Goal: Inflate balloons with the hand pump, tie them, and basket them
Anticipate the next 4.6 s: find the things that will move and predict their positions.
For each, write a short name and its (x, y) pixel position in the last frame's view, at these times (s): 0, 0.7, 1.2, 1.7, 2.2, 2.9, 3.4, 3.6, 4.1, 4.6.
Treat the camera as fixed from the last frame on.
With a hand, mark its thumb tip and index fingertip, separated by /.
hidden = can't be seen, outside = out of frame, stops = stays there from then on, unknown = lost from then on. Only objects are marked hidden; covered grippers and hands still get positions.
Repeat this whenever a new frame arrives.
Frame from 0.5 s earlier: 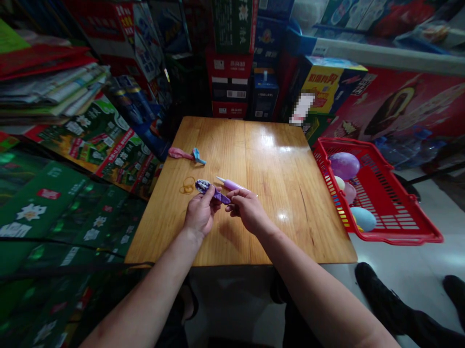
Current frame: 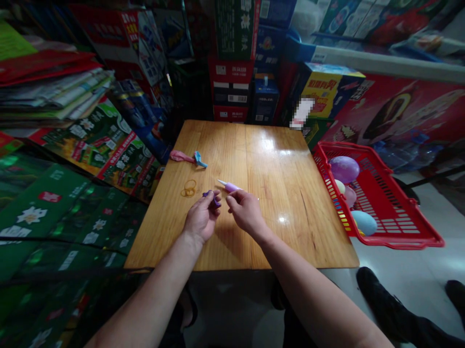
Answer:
purple balloon with white print: (210, 195) (193, 187) (195, 187) (200, 187) (200, 186) (199, 184) (198, 185) stops
lilac hand pump: (233, 189) (232, 194) (230, 201) (228, 201) (227, 200) (225, 198) stops
left hand: (213, 193)/(217, 193) (201, 188)/(198, 185) (204, 187)/(200, 185) (209, 187)/(205, 186) (209, 188)/(204, 186) (206, 186)/(203, 185) (205, 187)/(202, 185) stops
right hand: (229, 197)/(227, 202) (242, 201)/(241, 201) (240, 209)/(238, 207) (237, 209)/(236, 210) (234, 210)/(234, 207) (234, 209)/(233, 208) (233, 211)/(232, 203) (235, 210)/(233, 201) (233, 208)/(231, 202) (234, 203)/(231, 201)

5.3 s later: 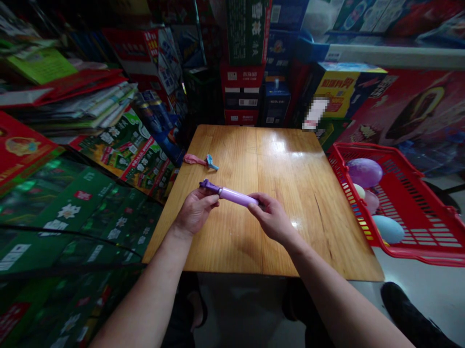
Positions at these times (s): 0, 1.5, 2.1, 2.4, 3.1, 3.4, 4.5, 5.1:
purple balloon with white print: (206, 185) (180, 177) (176, 186) (163, 181) (181, 182) (182, 186) (185, 183) (181, 190)
lilac hand pump: (238, 197) (219, 182) (232, 191) (219, 182) (231, 187) (232, 190) stops
left hand: (218, 196)/(217, 189) (201, 182)/(200, 177) (208, 187)/(208, 179) (202, 184)/(202, 177) (210, 185)/(210, 178) (213, 188)/(213, 180) (213, 190)/(215, 186) (210, 188)/(213, 182)
right hand: (249, 204)/(245, 202) (271, 185)/(270, 191) (263, 191)/(262, 189) (268, 189)/(268, 187) (268, 191)/(265, 188) (264, 193)/(260, 191) (260, 194)/(257, 191) (260, 195)/(257, 192)

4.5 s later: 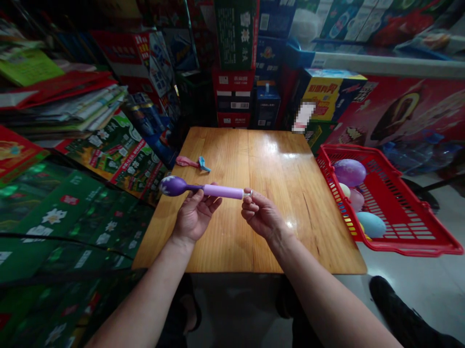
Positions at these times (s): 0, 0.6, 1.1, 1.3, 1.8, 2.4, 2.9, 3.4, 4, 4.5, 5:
purple balloon with white print: (174, 186) (171, 192) (179, 188) (166, 185) (168, 187) (165, 187) (162, 186) (159, 187) (155, 188) stops
lilac hand pump: (223, 191) (221, 192) (225, 192) (211, 185) (217, 189) (213, 187) (212, 186) (214, 188) (213, 186) stops
left hand: (203, 191)/(205, 188) (200, 190)/(203, 184) (205, 189)/(208, 184) (194, 184)/(198, 179) (196, 186)/(200, 181) (194, 186)/(198, 181) stops
right hand: (248, 194)/(246, 192) (248, 195)/(246, 192) (250, 193)/(250, 190) (260, 188)/(259, 186) (257, 190)/(255, 189) (258, 189)/(258, 188) (258, 188)/(258, 186) (255, 190)/(254, 188) (255, 189)/(255, 187) (254, 189)/(253, 186) (258, 188)/(259, 186)

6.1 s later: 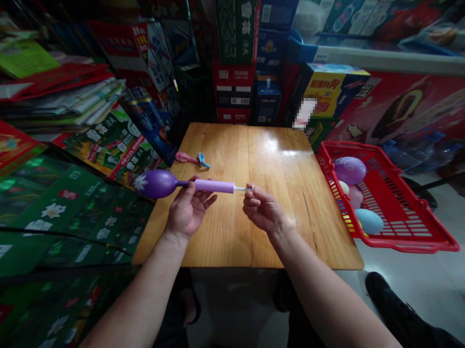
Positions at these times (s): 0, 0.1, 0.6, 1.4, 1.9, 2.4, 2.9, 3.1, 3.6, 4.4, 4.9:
purple balloon with white print: (157, 184) (166, 185) (166, 182) (168, 184) (164, 185) (166, 188) (167, 188) (149, 189) (153, 185) (168, 180) (167, 183)
left hand: (192, 183)/(198, 176) (199, 185)/(203, 179) (197, 184)/(202, 178) (197, 183)/(204, 178) (198, 184)/(205, 179) (201, 185)/(207, 180) (199, 184)/(205, 178) (191, 180)/(196, 174) (192, 180)/(196, 171) (201, 184)/(206, 177) (202, 184)/(204, 182)

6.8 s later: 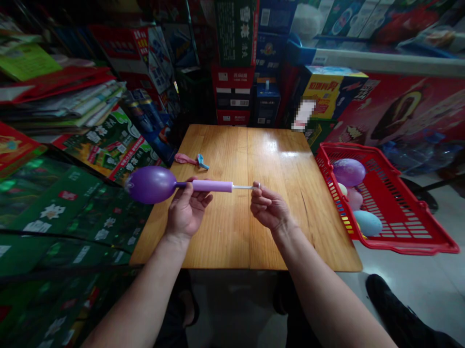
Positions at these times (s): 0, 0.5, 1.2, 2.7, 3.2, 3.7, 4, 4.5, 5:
purple balloon with white print: (151, 185) (151, 185) (161, 187) (156, 185) (152, 181) (151, 181) (156, 179) (168, 183) (160, 184)
lilac hand pump: (212, 186) (208, 184) (221, 192) (216, 189) (214, 188) (215, 187) (218, 189) stops

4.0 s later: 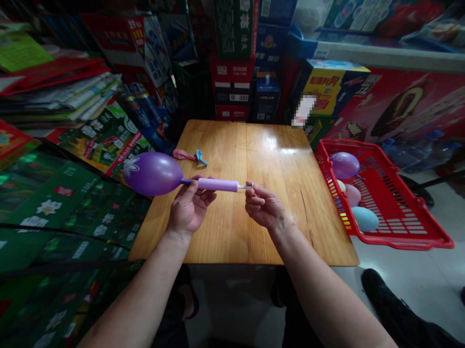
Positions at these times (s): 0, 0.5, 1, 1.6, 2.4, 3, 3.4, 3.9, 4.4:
purple balloon with white print: (153, 174) (166, 178) (158, 179) (148, 180) (159, 184) (162, 180) stops
lilac hand pump: (217, 185) (220, 186) (220, 186) (207, 182) (220, 188) (218, 186) (222, 188) stops
left hand: (194, 181)/(199, 176) (197, 182)/(202, 178) (196, 183)/(201, 178) (188, 179)/(193, 175) (200, 185)/(204, 180) (196, 182)/(201, 177) (201, 185)/(206, 180) stops

